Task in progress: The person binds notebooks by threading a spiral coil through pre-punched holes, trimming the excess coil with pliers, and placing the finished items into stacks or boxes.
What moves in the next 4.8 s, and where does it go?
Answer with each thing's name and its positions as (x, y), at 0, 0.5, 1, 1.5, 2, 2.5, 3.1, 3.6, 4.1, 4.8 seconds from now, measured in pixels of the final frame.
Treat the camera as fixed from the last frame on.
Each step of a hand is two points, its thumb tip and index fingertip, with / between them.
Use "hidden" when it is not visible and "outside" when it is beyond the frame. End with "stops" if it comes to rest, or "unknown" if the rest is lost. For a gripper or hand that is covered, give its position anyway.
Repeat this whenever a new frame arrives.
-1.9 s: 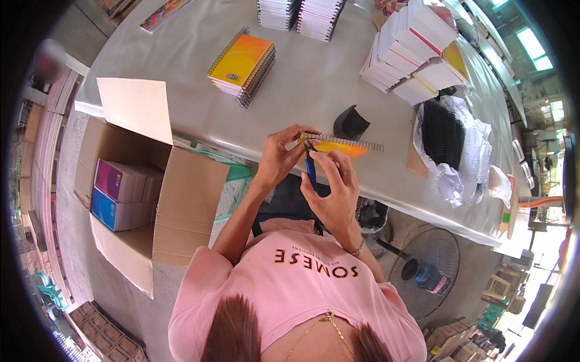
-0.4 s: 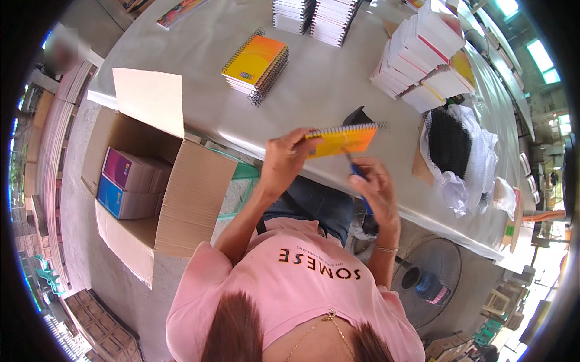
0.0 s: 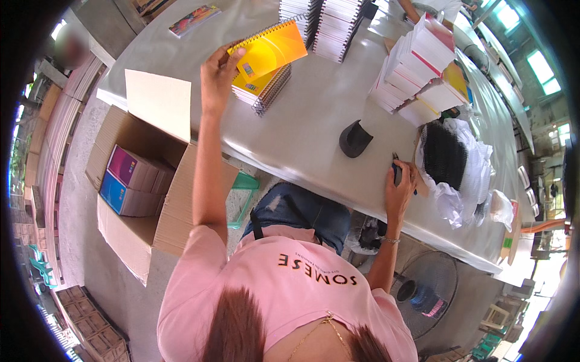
yellow-orange notebook: (270, 52) (245, 56) (263, 76) (262, 78) (260, 80) (263, 69) stops
yellow-orange notebook: (456, 80) (456, 80) (456, 80) (456, 80) (456, 80) (468, 83) (385, 129) (325, 153) (321, 154) (320, 153)
left hand: (243, 48)/(242, 42) (269, 26)/(282, 32) (291, 55)/(296, 62) (290, 57)/(296, 64) (288, 55)/(295, 58) (357, 61)/(367, 56) (369, 124)/(375, 109) (327, 158)/(327, 148) (346, 172)/(328, 152) (339, 165)/(329, 153)
right hand: (392, 171)/(398, 163) (392, 171)/(398, 163) (392, 171)/(398, 164) (392, 172)/(398, 164) (459, 126)/(460, 121) (469, 94)/(470, 96) (458, 172)/(464, 172) (452, 180)/(456, 180) stops

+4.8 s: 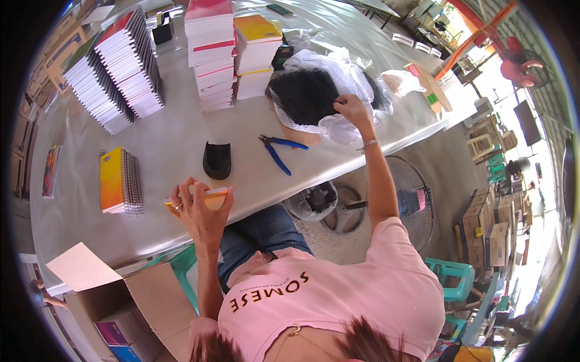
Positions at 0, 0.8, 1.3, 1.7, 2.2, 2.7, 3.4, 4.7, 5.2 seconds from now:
black curved rubber pad: (217, 160) (217, 160) (217, 160) (217, 160) (217, 160) (217, 160) (217, 160) (227, 182) (227, 201)
black spiral coil: hidden (334, 99) (249, 173) (250, 178) (250, 180) (238, 180) (251, 187) (245, 200) (238, 209)
left hand: (225, 192)/(207, 192) (223, 192)/(204, 191) (230, 189)/(210, 185) (231, 186)/(211, 182) (236, 186)/(215, 184) (229, 190)/(210, 182) (214, 198)/(185, 191) (218, 204)/(179, 191) (222, 206)/(172, 180)
right hand: (334, 103)/(337, 101) (345, 84)/(335, 81) (242, 181)/(239, 172) (247, 181)/(240, 175) (248, 186)/(243, 178) (240, 183)/(238, 179) (233, 176)/(230, 160) (235, 192)/(232, 178) (245, 199)/(240, 191)

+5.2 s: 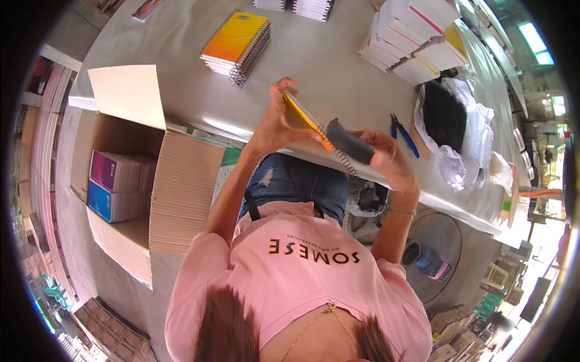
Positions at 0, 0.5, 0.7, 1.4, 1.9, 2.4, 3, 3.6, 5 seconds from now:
yellow-orange notebook: (307, 120) (310, 125) (313, 129) (323, 139) (321, 137) (336, 124) (335, 121) (337, 119) (232, 38)
blue-handled pliers: (401, 132) (401, 132) (401, 132) (401, 132) (401, 132) (397, 129) (341, 144) (315, 140) (400, 137)
black curved rubber pad: (349, 141) (346, 141) (346, 145) (342, 126) (333, 142) (369, 90) stops
black spiral coil: (340, 154) (334, 151) (333, 150) (329, 142) (336, 131) (343, 119) (346, 118) (338, 109) hidden
left hand: (321, 139)/(293, 81) (323, 145)/(299, 86) (322, 149)/(304, 91) (330, 158)/(317, 101) (329, 157)/(319, 103) (321, 120)/(314, 99) (315, 116)/(316, 110) (303, 118)/(312, 107) (206, 42)/(202, 45)
right hand: (365, 152)/(356, 142) (356, 150)/(353, 144) (355, 158)/(355, 150) (346, 146)/(356, 137) (347, 169)/(349, 152) (387, 136)/(407, 124) (332, 160)/(352, 133) (308, 156)/(323, 133) (357, 117)/(361, 106)

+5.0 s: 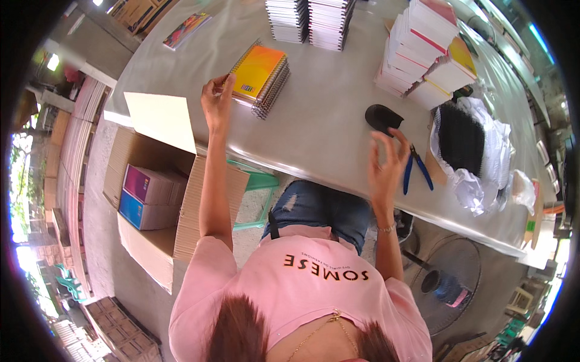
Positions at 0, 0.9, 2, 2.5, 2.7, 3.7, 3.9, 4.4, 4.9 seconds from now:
yellow-orange notebook: (462, 56) hidden (456, 54) (478, 73) (429, 99) (307, 130) (304, 129) (306, 133) (312, 138)
black spiral coil: hidden hidden hidden hidden hidden hidden hidden (486, 159) (408, 165)
left hand: (232, 76)/(229, 78) (238, 57)/(238, 63) (252, 67)/(249, 45) (370, 127)/(378, 94) (392, 117)/(386, 76) (316, 133)/(323, 128) (320, 137)/(321, 128) (331, 146)/(321, 132) (337, 148)/(326, 136)
right hand: (373, 146)/(376, 135) (251, 82)/(276, 75) (470, 64)/(470, 69) (473, 94)/(476, 93) (425, 120)/(428, 113) (470, 159)/(477, 158) (470, 160)/(475, 160) (486, 160)/(487, 156) (421, 149)/(423, 138)

